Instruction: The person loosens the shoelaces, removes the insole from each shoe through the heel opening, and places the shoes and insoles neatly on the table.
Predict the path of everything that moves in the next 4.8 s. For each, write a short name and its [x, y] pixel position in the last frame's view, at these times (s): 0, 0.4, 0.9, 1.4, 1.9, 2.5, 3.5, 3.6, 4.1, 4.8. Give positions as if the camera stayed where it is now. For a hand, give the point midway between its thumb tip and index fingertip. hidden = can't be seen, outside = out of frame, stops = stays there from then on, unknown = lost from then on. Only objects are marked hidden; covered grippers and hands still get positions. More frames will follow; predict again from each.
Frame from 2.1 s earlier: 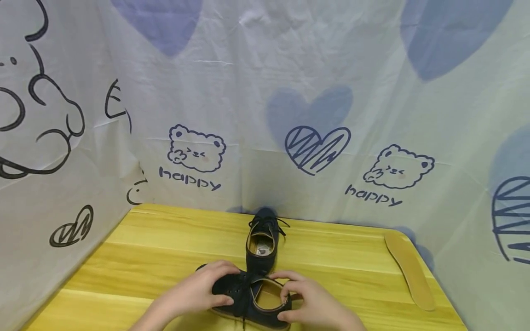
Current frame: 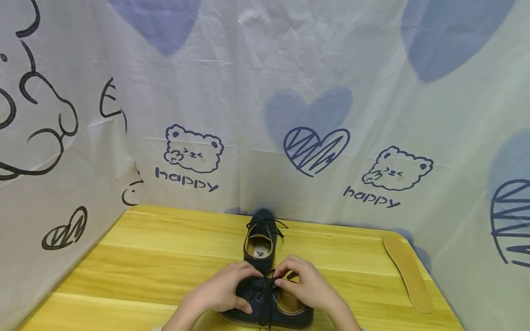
right hand: [272, 273] [272, 270] [277, 260] [282, 254] [286, 252] [292, 247] [307, 241] [308, 240] [322, 235] [322, 252]

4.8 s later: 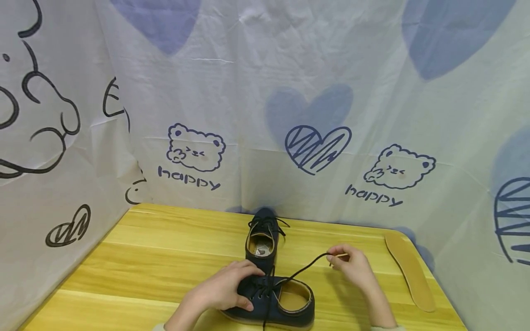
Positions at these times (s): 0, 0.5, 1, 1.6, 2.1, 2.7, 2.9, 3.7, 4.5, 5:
right hand: [323, 250] [315, 243] [284, 255] [269, 267] [283, 265] [309, 310] [312, 319] [300, 279] [267, 278] [267, 279]

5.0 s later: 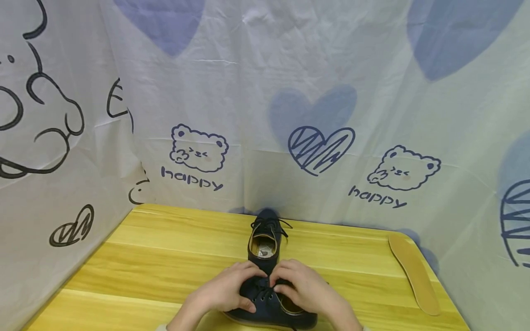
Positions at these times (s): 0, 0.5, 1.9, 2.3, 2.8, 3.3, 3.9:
right hand: [270, 280] [272, 270] [267, 278] [272, 267] [274, 263] [267, 277] [270, 280]

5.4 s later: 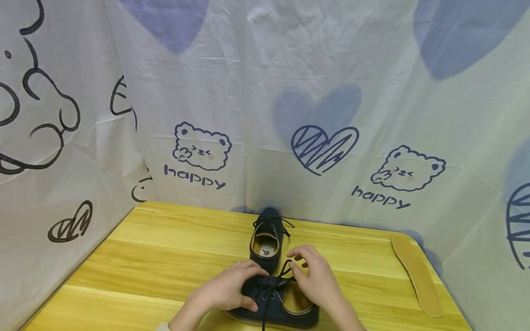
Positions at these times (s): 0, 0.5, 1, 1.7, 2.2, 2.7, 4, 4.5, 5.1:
right hand: [286, 255] [272, 273] [273, 281] [281, 267] [292, 259] [285, 262] [279, 274] [291, 259] [310, 250]

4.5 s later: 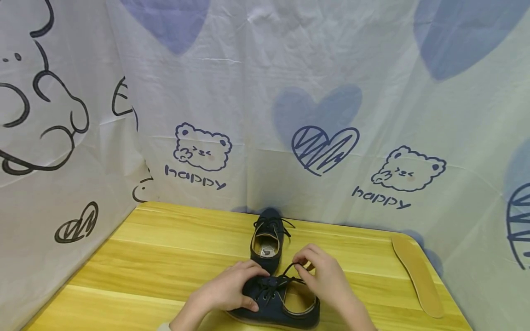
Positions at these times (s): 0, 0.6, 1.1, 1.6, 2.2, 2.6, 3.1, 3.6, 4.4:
dark navy lace-up shoe: [269, 300] [269, 300] [269, 300] [269, 300] [269, 300] [257, 297] [236, 287] [224, 280] [222, 281]
right hand: [291, 259] [311, 250] [313, 257] [292, 268] [292, 278] [283, 284] [253, 290] [234, 279] [246, 273]

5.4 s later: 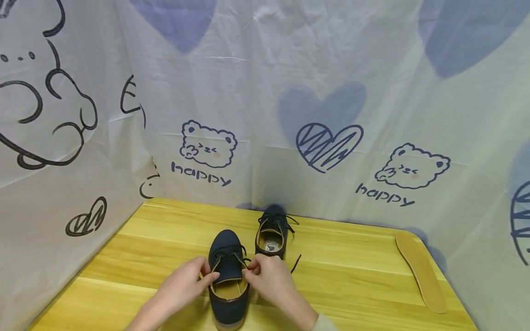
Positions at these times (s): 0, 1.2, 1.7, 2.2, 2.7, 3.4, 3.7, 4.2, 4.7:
dark navy lace-up shoe: [229, 276] [228, 273] [237, 277] [259, 293] [271, 293] stops
left hand: [215, 270] [216, 252] [219, 263] [239, 273] [254, 280] stops
right hand: [245, 267] [226, 298] [245, 301] [291, 303] [313, 288] [297, 271] [295, 270] [293, 280] [293, 283]

